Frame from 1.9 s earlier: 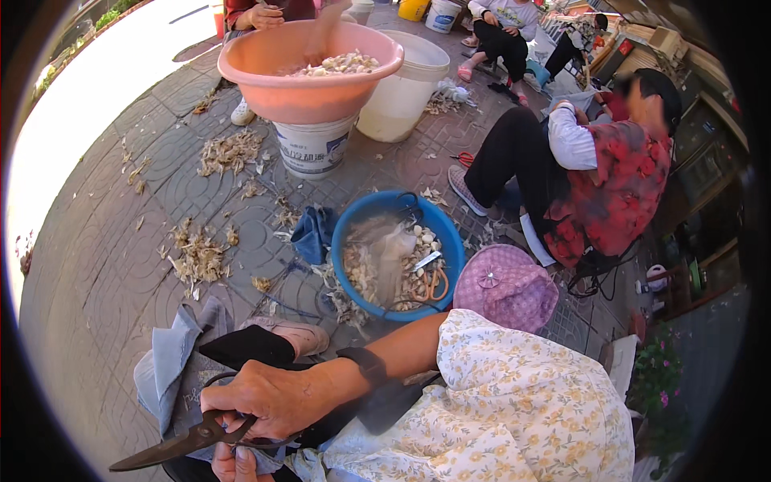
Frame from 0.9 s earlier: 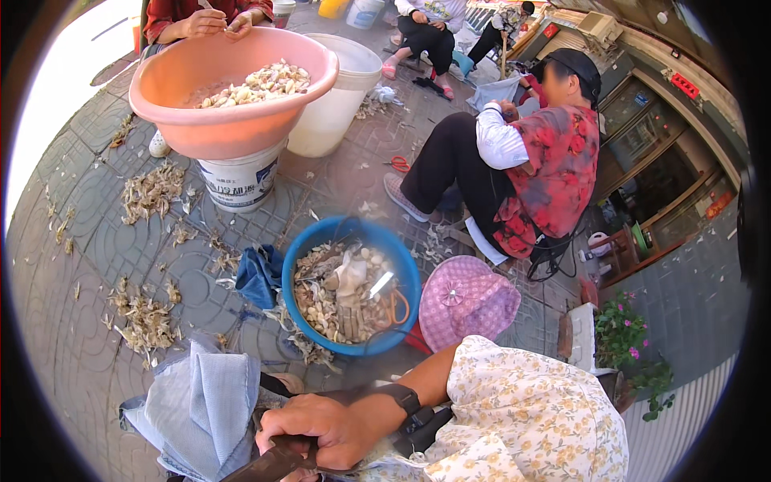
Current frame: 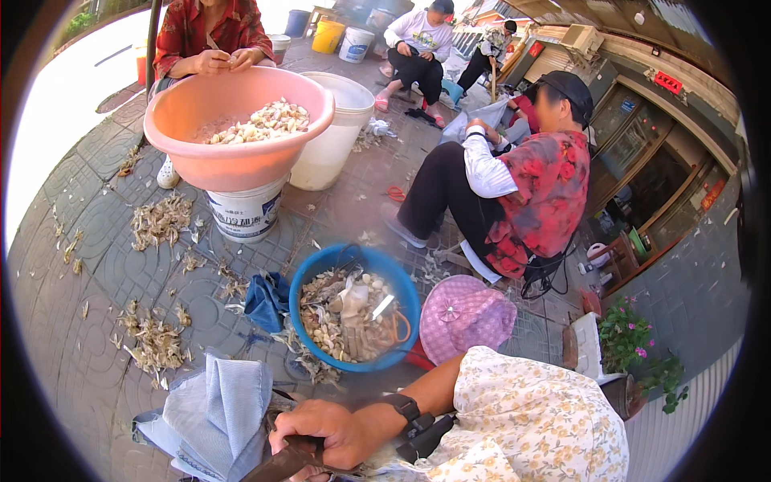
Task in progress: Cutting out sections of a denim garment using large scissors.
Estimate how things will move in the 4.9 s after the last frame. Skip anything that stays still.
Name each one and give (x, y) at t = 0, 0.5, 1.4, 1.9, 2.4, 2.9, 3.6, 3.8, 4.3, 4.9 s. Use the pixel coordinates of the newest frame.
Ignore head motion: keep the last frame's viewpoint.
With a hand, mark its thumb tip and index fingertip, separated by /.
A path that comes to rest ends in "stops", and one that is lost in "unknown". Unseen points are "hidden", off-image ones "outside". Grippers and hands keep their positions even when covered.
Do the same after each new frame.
large dark metal scissors: (287, 460) (277, 458) (273, 457) (278, 474) outside outside (247, 438) (237, 446) (265, 441) (364, 433)
light blue denim garment: (214, 419) (216, 431) (213, 439) (221, 450) (218, 473) outside outside outside outside outside
left hand: outside/(311, 474) outside/(289, 479) outside/(264, 476) outside outside outside outside outside outside outside
right hand: (298, 470)/(281, 451) (285, 481)/(274, 459) outside/(269, 462) outside/(281, 474) outside outside outside/(260, 470) outside/(252, 468) (306, 476)/(268, 438) (419, 458)/(381, 417)

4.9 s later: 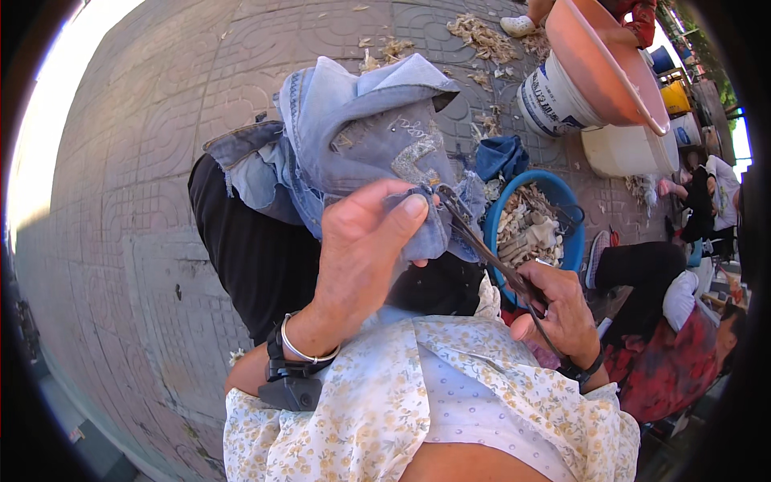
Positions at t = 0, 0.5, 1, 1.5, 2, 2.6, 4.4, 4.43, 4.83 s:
large dark metal scissors: (504, 271) (481, 250) (468, 246) (461, 238) (458, 238) (460, 242) (455, 250) (455, 250) (446, 238)
left hand: (420, 193)/(435, 197) (429, 212)/(437, 208) (426, 219)/(434, 215) (424, 223)/(434, 220) (430, 225)/(430, 224) (427, 232)/(433, 229) (420, 236)/(430, 230) (420, 235)/(429, 227) (415, 234)/(416, 220)
right hand: (498, 341)/(520, 283) (462, 317)/(494, 267) (452, 292)/(483, 264) (497, 275)/(472, 291) (454, 298)/(461, 261) (495, 278)/(466, 289) (457, 320)/(467, 263) (450, 319)/(467, 262) (424, 306)/(469, 237)

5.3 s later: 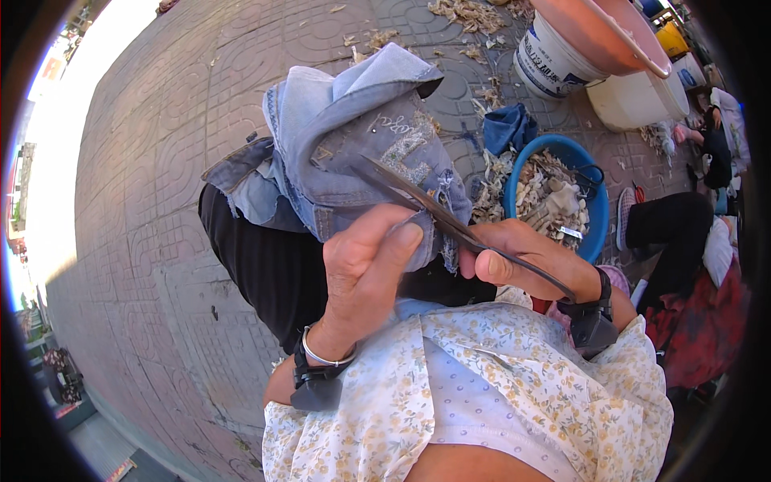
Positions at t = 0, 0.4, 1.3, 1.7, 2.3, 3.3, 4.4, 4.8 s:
large dark metal scissors: (451, 227) (450, 226) (447, 230) (446, 230) (474, 207) (489, 157) (487, 191) (462, 219)
light blue denim garment: (349, 142) (350, 139) (351, 142) (351, 141) (351, 144) (340, 145) (353, 216) (363, 209)
left hand: (417, 224)/(420, 225) (427, 228)/(417, 219) (416, 229)/(405, 222) (415, 229)/(405, 221) (394, 227)/(396, 210) (403, 232)/(403, 219) (354, 375)/(354, 364) (349, 335)/(352, 321)
right hand: (485, 262)/(478, 275) (472, 276)/(472, 266) (434, 291)/(461, 217) (450, 288)/(474, 263) (496, 256)/(479, 248) (440, 226)/(443, 200) (437, 274)/(457, 238) (458, 284)/(459, 263)

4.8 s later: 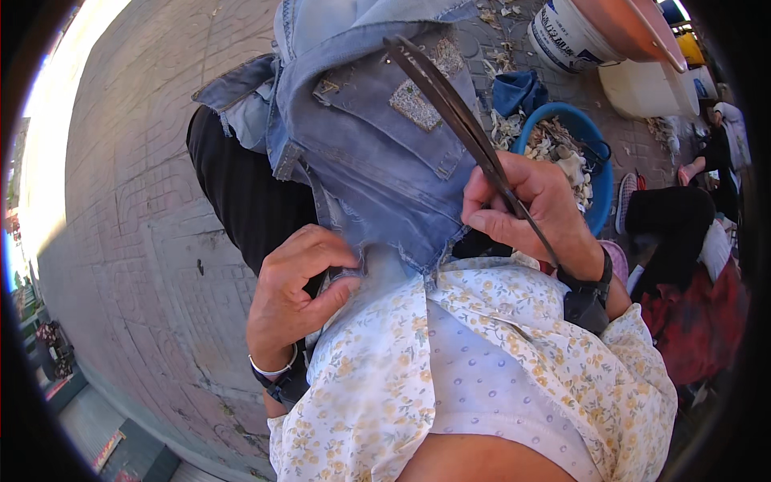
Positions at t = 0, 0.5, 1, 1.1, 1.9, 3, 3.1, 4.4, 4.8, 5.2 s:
large dark metal scissors: (482, 151) (437, 238) (539, 131) (540, 129) (548, 121) (551, 36) (566, 70) (535, 92) (505, 136) (487, 142)
light blue denim garment: (373, 133) (378, 124) (386, 124) (387, 120) (363, 116) (362, 80) (361, 79) (368, 61) (369, 64) (363, 67)
left hand: (347, 279)/(351, 262) (399, 275)/(395, 260) (346, 215)/(348, 206) (313, 196)/(305, 178) (337, 196)/(342, 190) (378, 128)/(364, 137) (375, 126)/(363, 137) (390, 69)/(375, 61) (383, 83)/(365, 73) (391, 102)/(375, 92)
right hand: (475, 223)/(476, 199) (464, 268)/(455, 243) (523, 200)/(511, 180) (526, 199)/(512, 179) (528, 162)/(529, 140) (459, 95)/(485, 57) (450, 110)/(471, 65) (555, 184)/(534, 113) (503, 219)/(542, 159) (476, 226)/(528, 169)

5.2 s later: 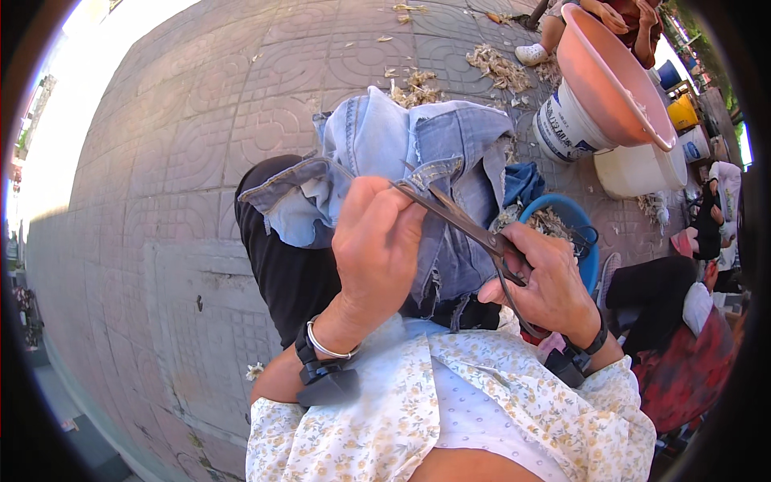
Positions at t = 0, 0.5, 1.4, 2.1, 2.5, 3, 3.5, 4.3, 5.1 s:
large dark metal scissors: (485, 239) (463, 224) (459, 229) (461, 230) (461, 233) (459, 234) (457, 236) (518, 186) (532, 163)
left hand: (420, 205)/(410, 196) (423, 209)/(418, 196) (425, 217)/(426, 207) (434, 226)/(434, 214) (437, 230)/(422, 220) (440, 236)/(430, 227) (444, 238)/(426, 228) (436, 250)/(421, 243) (334, 189)/(335, 164)
right hand: (472, 302)/(515, 260) (447, 291)/(491, 242) (470, 262)/(480, 244) (474, 270)/(475, 247) (484, 277)/(479, 265) (475, 283)/(480, 251) (475, 270)/(484, 247) (475, 250)/(486, 230) (467, 205)/(475, 177)

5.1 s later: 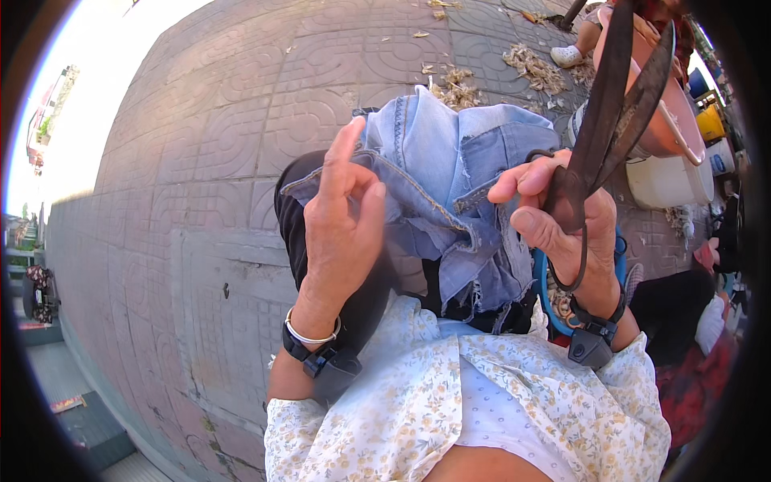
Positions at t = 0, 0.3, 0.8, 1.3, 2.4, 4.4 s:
large dark metal scissors: (578, 175) (513, 168) (515, 156) (560, 135) (404, 245) (412, 113)
light blue denim garment: (440, 187) (437, 184) (395, 184) (390, 183) (413, 230) (393, 165)
left hand: (377, 187)/(378, 162) (366, 197)/(369, 189) (127, 183)/(135, 169) (201, 281)/(197, 285) (392, 355)/(372, 343) (339, 225)/(344, 205)
right hand: (513, 213)/(522, 185) (489, 217)/(492, 194) (488, 193)/(492, 178) (526, 180)/(537, 169) (397, 284)/(420, 278) (383, 178)/(385, 144)

